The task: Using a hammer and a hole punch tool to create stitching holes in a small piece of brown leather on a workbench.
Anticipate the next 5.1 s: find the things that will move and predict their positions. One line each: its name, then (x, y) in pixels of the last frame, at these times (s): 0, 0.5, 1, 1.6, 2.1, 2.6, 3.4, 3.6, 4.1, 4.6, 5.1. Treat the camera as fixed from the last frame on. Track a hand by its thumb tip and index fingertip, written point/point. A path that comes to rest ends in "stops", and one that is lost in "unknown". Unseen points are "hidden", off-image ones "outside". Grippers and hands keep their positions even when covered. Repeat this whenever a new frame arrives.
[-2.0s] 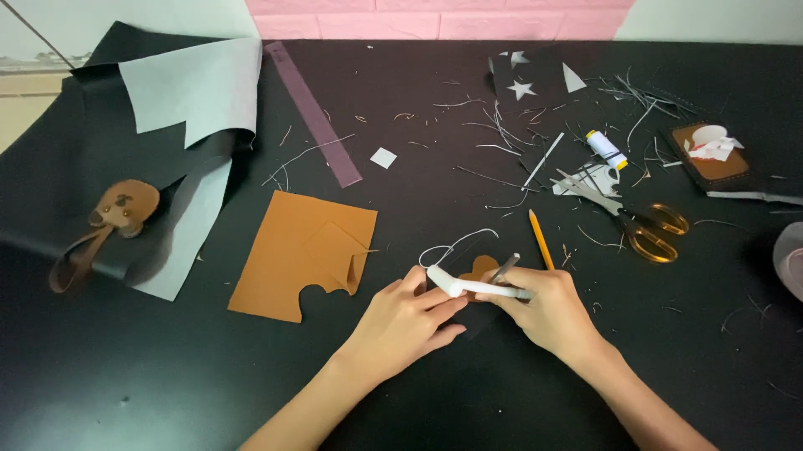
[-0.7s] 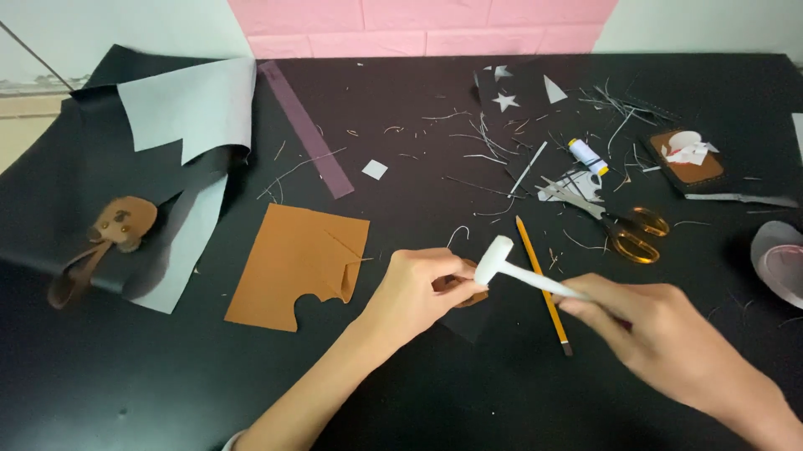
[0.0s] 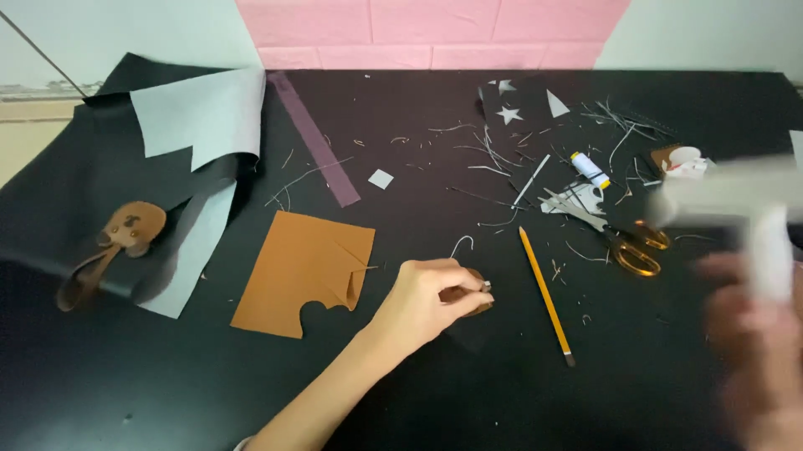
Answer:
white hammer: (765, 232) (696, 272) (537, 301) (546, 246) (471, 284) (490, 266) (487, 269) (487, 270) (485, 270) (469, 282) (465, 283)
left hand: (491, 303)/(486, 298) (488, 303)/(481, 299) (490, 309)/(485, 304) (487, 311)/(481, 303) (446, 322)/(453, 316) (443, 331)/(458, 318) (445, 334)/(452, 318) (443, 333)/(451, 318) stops
right hand: (678, 315)/(676, 308) (682, 328)/(657, 289) (690, 327)/(644, 329) (508, 304)/(509, 282) (474, 311)/(473, 307) (478, 304)/(477, 300) (479, 309)/(477, 300) (478, 308)/(477, 300) (477, 308)/(476, 300) (472, 305)/(470, 302) (470, 307)/(468, 307)

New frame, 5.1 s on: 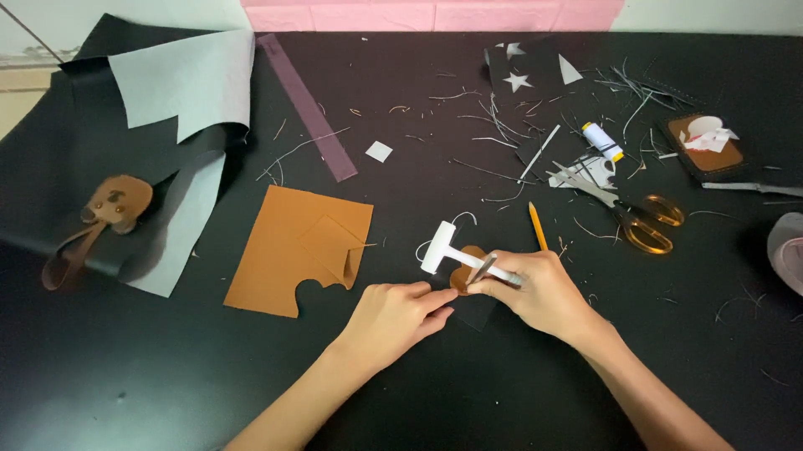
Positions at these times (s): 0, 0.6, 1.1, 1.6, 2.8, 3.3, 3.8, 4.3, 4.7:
white hammer: (468, 259) (470, 264) (473, 262) (557, 221) (582, 254) (579, 253) (558, 259) (595, 246) (531, 276)
left hand: (443, 305)/(453, 295) (444, 307)/(454, 295) (492, 279)/(490, 261) (489, 284)/(489, 269) (490, 288)/(488, 278) stops
right hand: (474, 284)/(472, 284) (474, 285)/(473, 288) (472, 293)/(470, 280) (592, 258)/(559, 255) (635, 308)/(632, 323) (634, 302)/(623, 326) (629, 306)/(615, 317) (636, 309)/(619, 323) (607, 313)/(594, 314)

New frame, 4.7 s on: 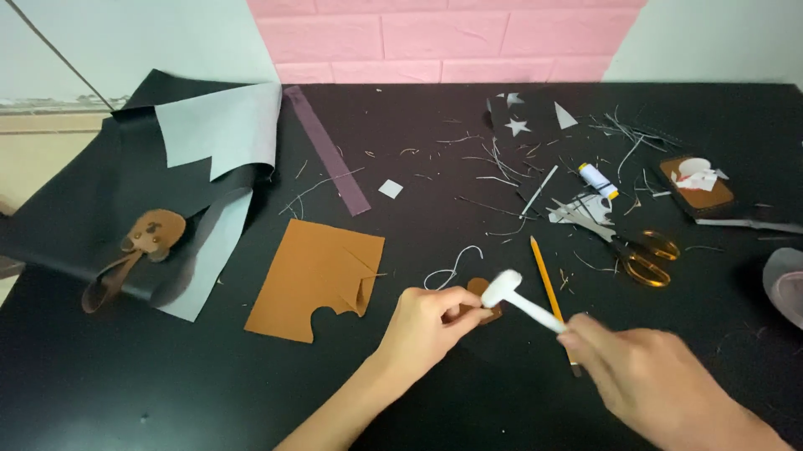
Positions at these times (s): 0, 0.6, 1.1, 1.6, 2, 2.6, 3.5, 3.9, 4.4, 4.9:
white hammer: (527, 306) (529, 260) (473, 297) (499, 271) (495, 282) (489, 288) (478, 288) (476, 288) (480, 302) (558, 261)
metal hole punch tool: (485, 302) (486, 302) (473, 304) (505, 288) (503, 296) (498, 304) (488, 304) stops
left hand: (486, 317)/(485, 308) (487, 319)/(484, 313) (443, 343)/(456, 330) (436, 348)/(450, 331) (460, 381)/(462, 338) (461, 381)/(461, 334) (462, 376)/(459, 331) (458, 373)/(458, 333) (484, 302)/(489, 290) (482, 313)/(483, 308)
right hand: (598, 341)/(587, 343) (510, 304)/(499, 286) (468, 324)/(466, 318) (483, 311)/(484, 309) (480, 318)/(481, 311) (478, 322)/(476, 315) (471, 322)/(475, 316) (469, 322)/(476, 314) (472, 321)/(476, 317) (582, 300)/(561, 289)

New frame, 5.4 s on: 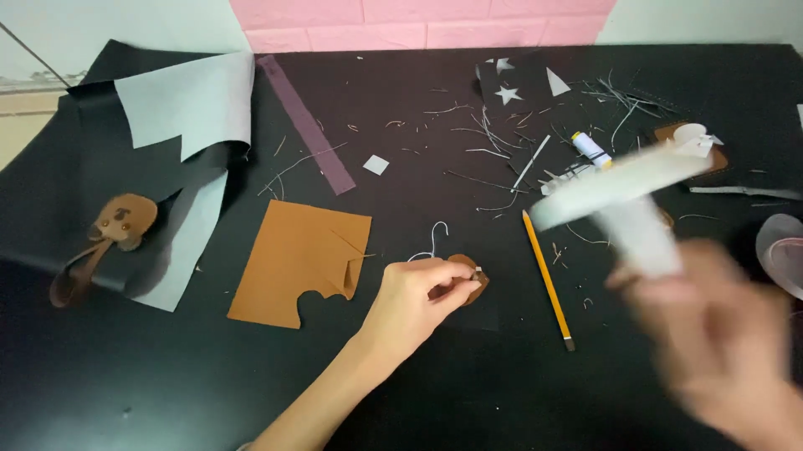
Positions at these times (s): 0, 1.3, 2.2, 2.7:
white hammer: (634, 219) (555, 264) (598, 252) hidden
metal hole punch tool: (477, 272) (471, 285) (480, 291) (508, 191)
left hand: (475, 288)/(475, 282) (472, 295)/(471, 290) (453, 310)/(452, 301) (453, 307)/(458, 297)
right hand: (633, 290)/(607, 292) (607, 324)/(606, 333) (462, 312)/(461, 294) (506, 207)/(512, 227)

